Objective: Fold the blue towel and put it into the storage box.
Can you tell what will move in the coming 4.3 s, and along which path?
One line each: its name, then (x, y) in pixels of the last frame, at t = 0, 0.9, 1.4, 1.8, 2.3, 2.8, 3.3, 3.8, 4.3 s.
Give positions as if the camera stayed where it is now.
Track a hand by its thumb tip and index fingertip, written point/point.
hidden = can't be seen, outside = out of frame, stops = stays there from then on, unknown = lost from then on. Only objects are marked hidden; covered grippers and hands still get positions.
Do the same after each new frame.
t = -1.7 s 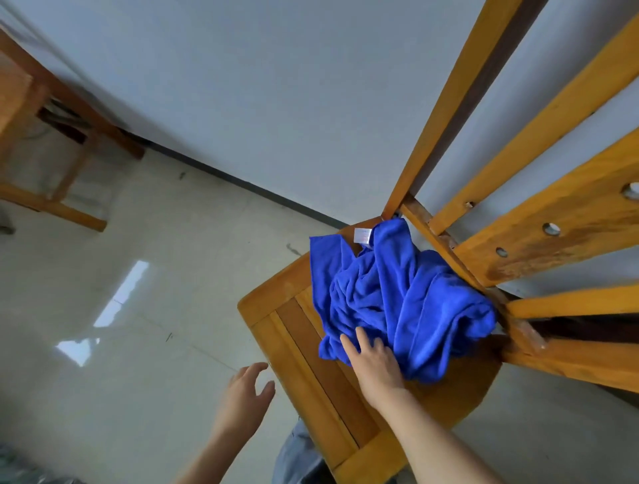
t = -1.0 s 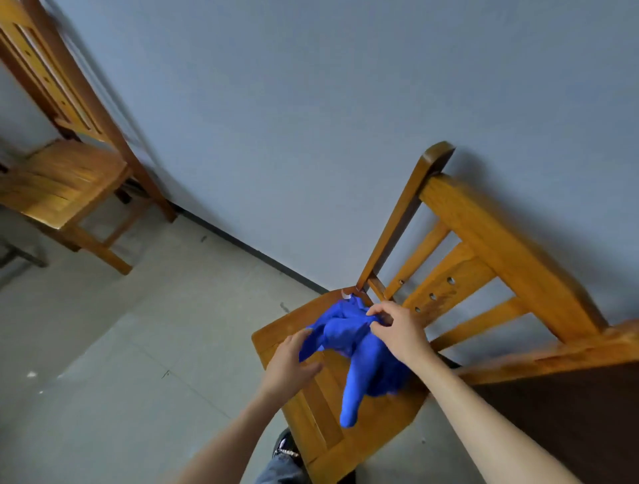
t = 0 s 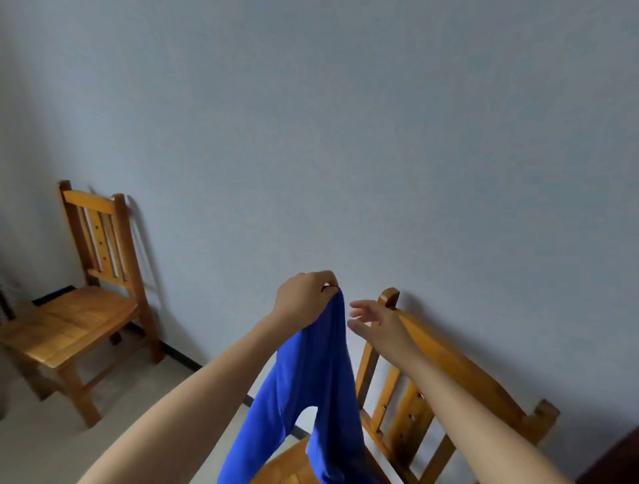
blue towel: (315, 384) (272, 379) (231, 414) (241, 395) (225, 343) (246, 312) (367, 473) outside outside
left hand: (329, 279)/(336, 285) (238, 327)/(239, 314) (245, 349)/(250, 347) (208, 405)/(212, 388) (131, 302)/(137, 299) (134, 264)/(147, 262) outside outside outside
right hand: (347, 317)/(347, 302) (320, 301)/(316, 301) (264, 323)/(260, 323) (281, 271)/(275, 276) (314, 227)/(310, 225) (363, 206)/(360, 203) (455, 320)/(447, 317) (475, 464)/(465, 456) outside/(450, 482)

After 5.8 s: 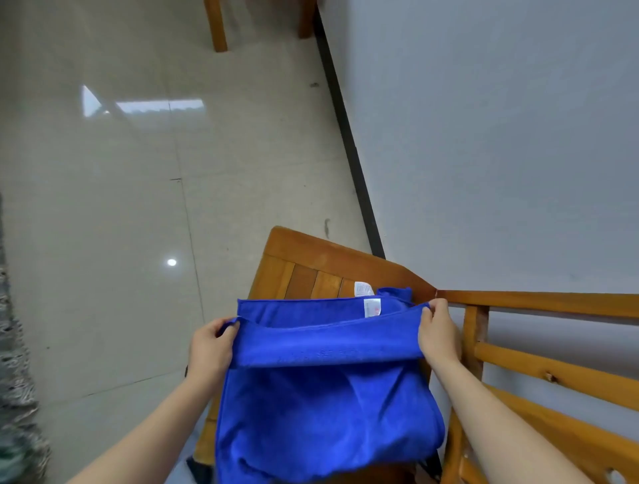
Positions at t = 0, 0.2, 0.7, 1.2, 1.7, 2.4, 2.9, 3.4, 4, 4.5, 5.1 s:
blue towel: (327, 384) (329, 384) (330, 379) (330, 380) (328, 380) (330, 377) (341, 373) (420, 262) (320, 241) (456, 224) (323, 396)
left hand: (234, 321)/(242, 320) (235, 320)/(245, 320) (247, 307)/(251, 306) (247, 303)/(247, 306) (240, 307)/(245, 308) (247, 304)/(253, 303) (228, 302)/(231, 301) (68, 120)/(129, 155) (105, 80)/(96, 49) unknown
right hand: (430, 306)/(426, 310) (423, 317)/(418, 320) (414, 313)/(412, 313) (410, 316)/(409, 306) (416, 327)/(404, 307) (405, 312)/(400, 312) (458, 312)/(449, 302) outside (583, 242)/(553, 215) outside (453, 414)/(448, 417)

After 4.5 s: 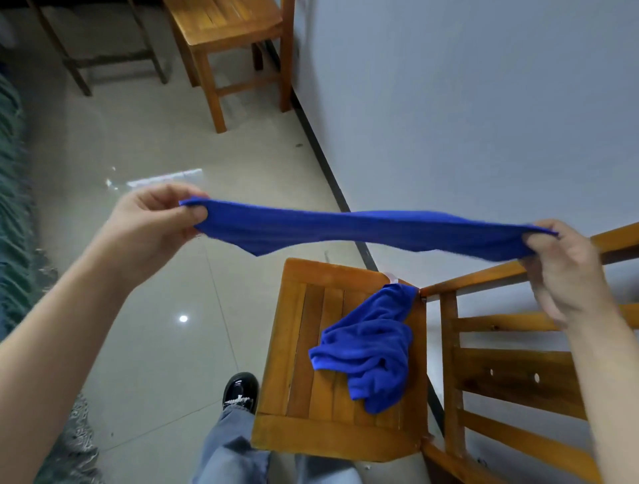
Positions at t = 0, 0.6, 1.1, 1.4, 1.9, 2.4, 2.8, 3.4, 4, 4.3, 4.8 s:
blue towel: (364, 230) (340, 368) (349, 348) (347, 350) (345, 354) (346, 355) (351, 356) (308, 352) (304, 357) stops
left hand: (204, 218)/(206, 202) (241, 389)/(241, 385) (258, 329)/(257, 325) (267, 321)/(266, 318) (276, 371)/(264, 371) (256, 388)/(256, 389) (292, 415)/(293, 380) (266, 354)/(271, 348) (268, 343)/(266, 328) (284, 391)/(287, 364) (287, 439)/(288, 383)
right hand: (518, 217)/(517, 226) (435, 367)/(431, 370) (427, 306)/(429, 307) (415, 304)/(417, 307) (418, 336)/(419, 356) (419, 356)/(422, 363) (429, 352)/(429, 359) (288, 371)/(295, 371) (289, 399)/(289, 384) (332, 433)/(323, 394) (333, 406)/(321, 387)

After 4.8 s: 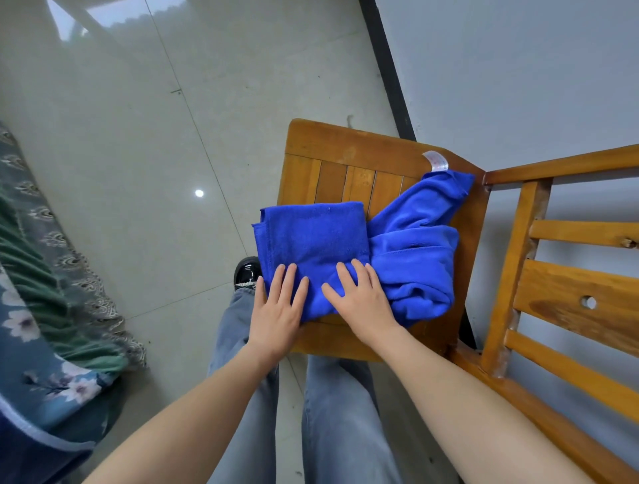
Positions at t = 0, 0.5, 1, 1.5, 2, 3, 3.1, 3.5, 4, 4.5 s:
blue towel: (315, 254) (327, 254) (415, 144) hidden hidden hidden hidden hidden hidden hidden
left hand: (297, 339)/(297, 284) (290, 287)/(297, 268) (295, 187)/(326, 147) unknown
right hand: (351, 311)/(337, 291) (351, 283)/(337, 279) (538, 197)/(513, 170) unknown

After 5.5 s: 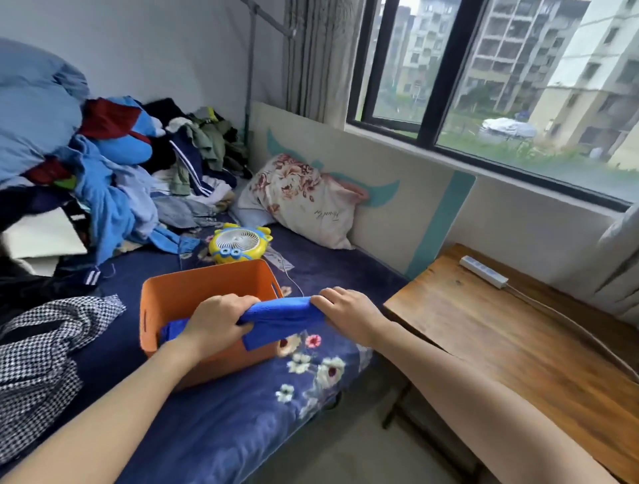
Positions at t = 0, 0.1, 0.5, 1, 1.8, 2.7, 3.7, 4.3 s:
blue towel: (281, 319) (272, 330) (247, 308) (234, 287) (239, 304) (245, 317) (247, 297) (247, 297)
left hand: (244, 327)/(255, 311) (240, 332)/(247, 321) (220, 313)/(225, 304) (211, 286)/(217, 283) (218, 317)/(220, 317) (234, 331)/(232, 336) (232, 206)/(231, 202) (185, 217)/(175, 219)
right hand: (327, 320)/(315, 303) (321, 325)/(308, 308) (290, 311)/(278, 295) (258, 275)/(251, 273) (265, 300)/(253, 292) (262, 307)/(261, 312) (281, 201)/(276, 184) (240, 188)/(226, 172)

